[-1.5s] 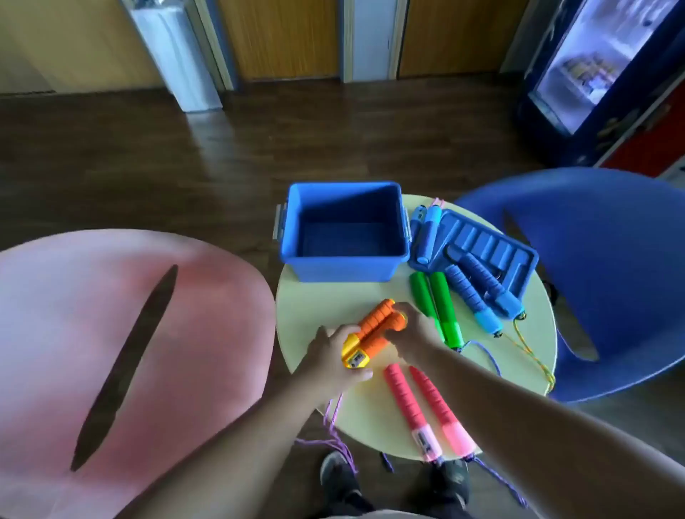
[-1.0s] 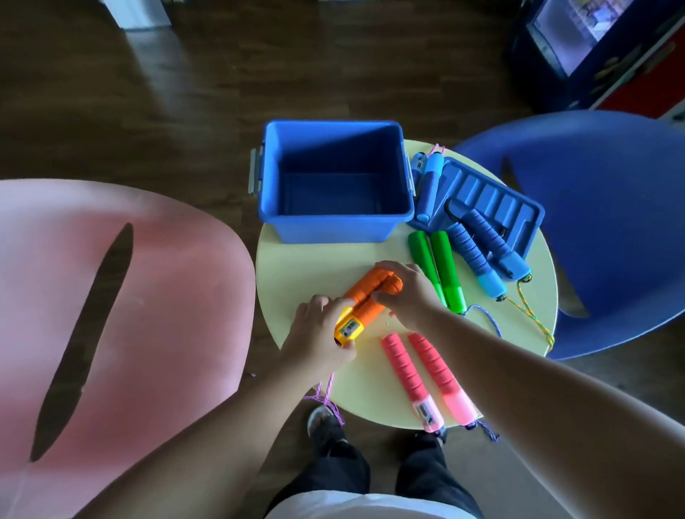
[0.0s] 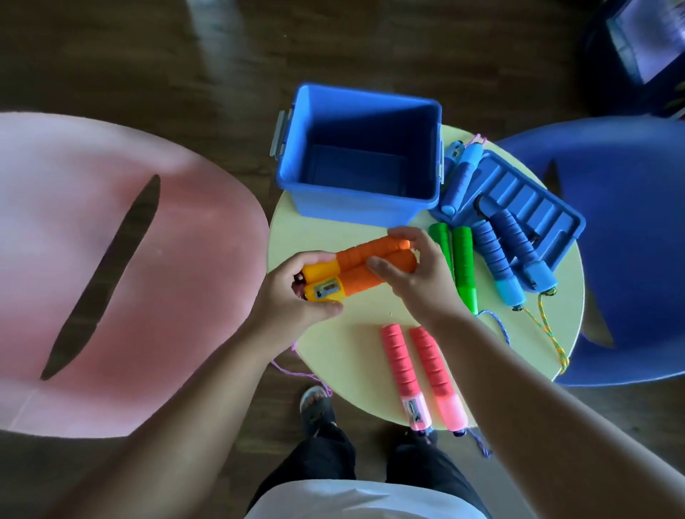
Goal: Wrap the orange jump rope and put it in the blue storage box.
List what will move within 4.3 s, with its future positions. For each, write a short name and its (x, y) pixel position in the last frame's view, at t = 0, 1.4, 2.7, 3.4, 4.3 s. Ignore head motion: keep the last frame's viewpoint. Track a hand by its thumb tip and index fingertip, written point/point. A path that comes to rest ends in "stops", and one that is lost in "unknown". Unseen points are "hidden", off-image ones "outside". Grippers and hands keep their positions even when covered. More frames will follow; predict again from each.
orange jump rope with pink cord: (354, 270) (388, 411) (372, 258) (333, 275) (340, 290)
left hand: (343, 309)/(334, 261) (322, 446)/(267, 380) (352, 366)/(341, 355) (359, 353)/(354, 317) (373, 353)/(361, 351)
right hand: (366, 259)/(384, 235) (448, 379)/(461, 321) (417, 276)/(448, 224) (374, 300)/(406, 248) (389, 302)/(404, 261)

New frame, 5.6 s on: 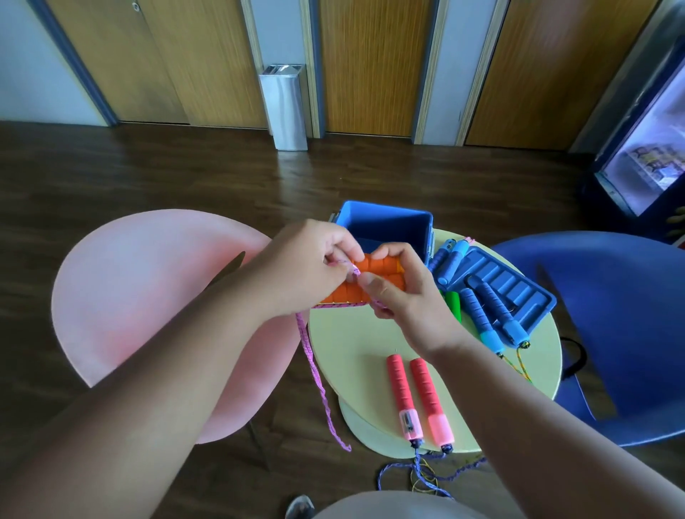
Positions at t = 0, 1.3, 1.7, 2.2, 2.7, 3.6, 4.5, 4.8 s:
orange jump rope with pink cord: (353, 282) (371, 288) (382, 278) (401, 187) (399, 223) (385, 258) (417, 194) (400, 216)
left hand: (346, 263)/(363, 261) (351, 234)/(361, 237) (355, 201)/(367, 206) (401, 260)/(411, 267) (403, 191)/(396, 214) (371, 189)/(382, 188) (414, 239)/(422, 238) (397, 177)/(407, 171)
right hand: (358, 280)/(373, 266) (398, 274)/(388, 264) (411, 267)/(402, 258) (445, 181)/(439, 173) (404, 223)/(413, 211) (407, 248)/(406, 234) (439, 191)/(438, 181) (400, 217)/(411, 201)

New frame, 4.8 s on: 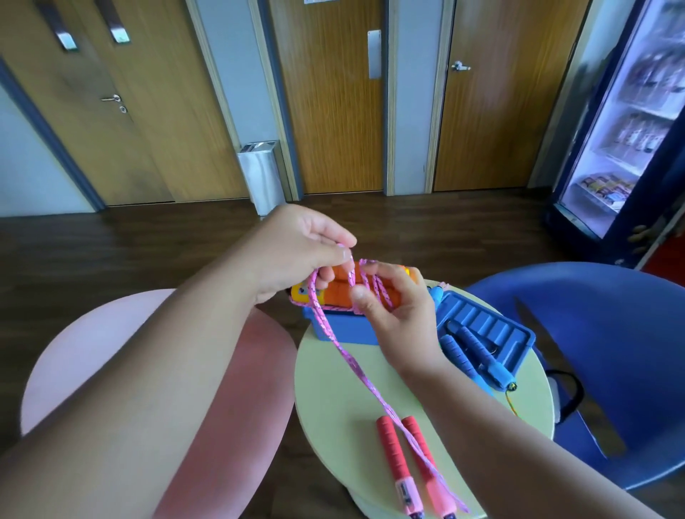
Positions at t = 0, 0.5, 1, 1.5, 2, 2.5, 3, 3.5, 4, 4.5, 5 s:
orange jump rope with pink cord: (351, 288) (347, 283) (343, 256) (359, 269) (338, 286) (343, 284) (358, 267) (343, 305) (346, 302) (340, 292) (312, 276)
left hand: (342, 255)/(350, 249) (338, 246)/(344, 239) (328, 292)/(335, 292) (350, 276)/(361, 291) (339, 209)/(344, 229) (312, 266)/(317, 264) (369, 306)/(373, 331) (333, 257)/(339, 286) (263, 285)/(271, 288) (270, 310)/(278, 311) (336, 319)/(346, 328)
right hand: (351, 289)/(361, 271) (356, 285)/(364, 264) (372, 256)/(375, 247) (362, 274)/(368, 259) (339, 291)/(350, 269) (365, 292)/(371, 273) (371, 271)/(380, 257) (335, 318)/(349, 293) (350, 308)/(363, 288) (351, 293)/(359, 280) (318, 268)/(327, 257)

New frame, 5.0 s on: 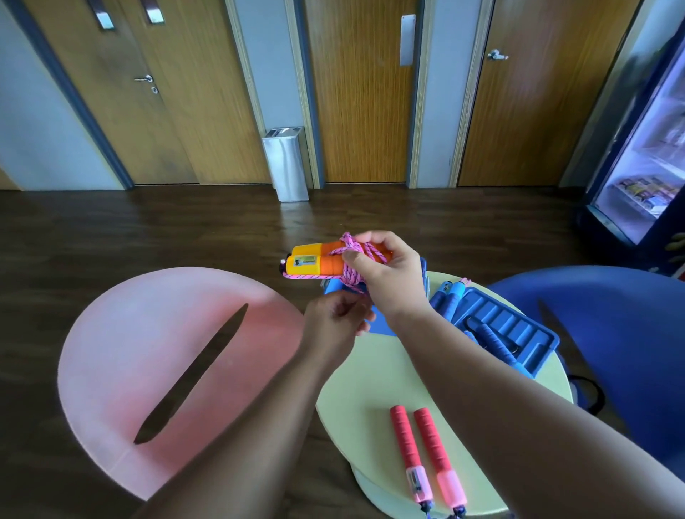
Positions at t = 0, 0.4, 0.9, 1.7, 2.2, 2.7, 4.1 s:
orange jump rope with pink cord: (339, 261) (341, 282) (344, 282) (332, 280) (302, 292) (330, 310) (379, 330)
left hand: (360, 306)/(371, 315) (293, 290)/(306, 290) (302, 266)/(300, 266) (308, 272)/(298, 266) (276, 286)/(269, 279) (302, 305)/(296, 294) (360, 310)/(352, 306)
right hand: (347, 253)/(356, 243) (352, 287)/(361, 269) (378, 254)/(372, 254) (352, 315)/(344, 308) (346, 335)/(341, 334) (410, 303)/(408, 304) (381, 305)/(393, 297)

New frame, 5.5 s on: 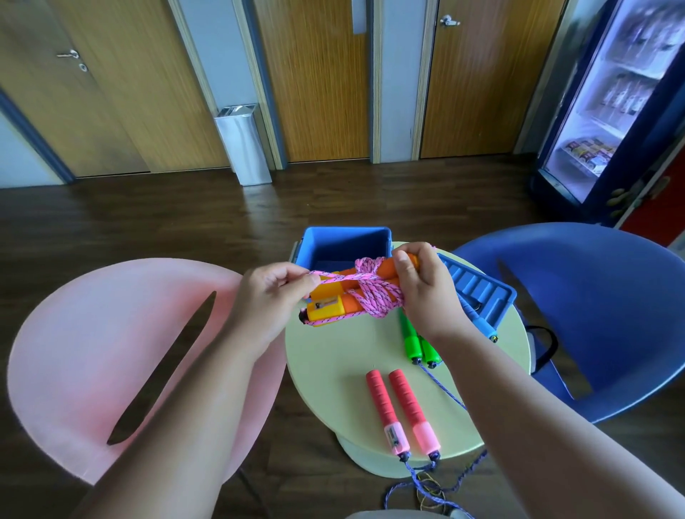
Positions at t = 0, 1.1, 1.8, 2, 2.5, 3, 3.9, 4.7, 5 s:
orange jump rope with pink cord: (362, 288) (342, 280) (334, 267) (337, 275) (340, 271) (322, 282) (327, 300) (364, 276) (340, 242)
left hand: (317, 275)/(317, 287) (311, 298)/(317, 294) (334, 294)/(340, 316) (341, 306)/(345, 331) (340, 313)/(349, 326) (284, 259)/(291, 261) (310, 284)/(290, 281) (325, 236)/(341, 248) (298, 251)/(298, 245)
right hand: (398, 251)/(392, 258) (385, 233)/(377, 248) (381, 230)/(368, 240) (382, 237)/(372, 248) (384, 239)/(375, 247) (349, 251)/(345, 250) (354, 285)/(356, 268) (363, 300)/(359, 266) (331, 254)/(344, 239)

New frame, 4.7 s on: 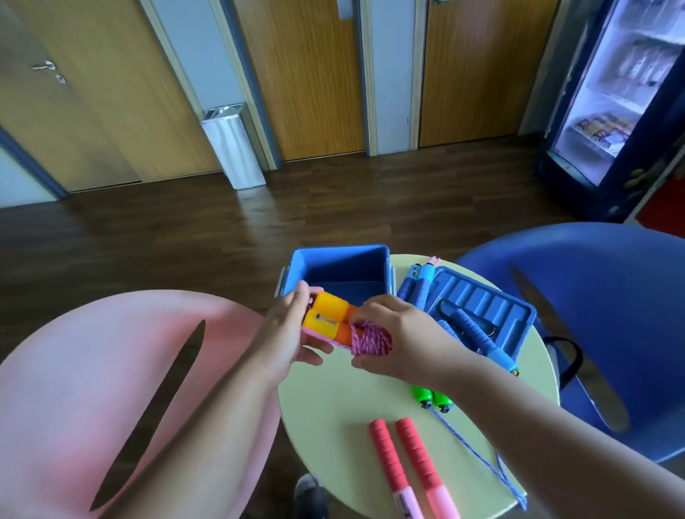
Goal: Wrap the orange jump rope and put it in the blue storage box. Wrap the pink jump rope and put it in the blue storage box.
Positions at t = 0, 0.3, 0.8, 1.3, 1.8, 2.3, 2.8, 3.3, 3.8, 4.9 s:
orange jump rope with pink cord: (355, 330) (328, 279) (318, 294) (316, 300) (319, 296) (319, 296) (319, 296) (319, 296) (319, 296) hidden
pink jump rope with blue cord: (412, 469) (412, 469) (412, 469) (412, 469) (412, 469) (412, 469) (417, 475) (394, 431) (349, 365) (268, 352)
left hand: (305, 282)/(327, 293) (283, 285)/(283, 277) (288, 290)/(292, 278) (289, 287)/(291, 270) (289, 287)/(291, 272) (347, 387)/(351, 378) (412, 476)/(403, 448) (376, 426)/(373, 429) (340, 415)/(329, 355) (204, 346)/(230, 296)
right hand: (355, 364)/(349, 319) (317, 295)/(332, 274) (306, 293)/(326, 286) (321, 302)/(316, 288) (320, 296)/(324, 283) (412, 359)/(405, 355) (437, 480)/(421, 453) (415, 441)/(411, 418) (360, 386)/(366, 366) (299, 349)/(302, 342)

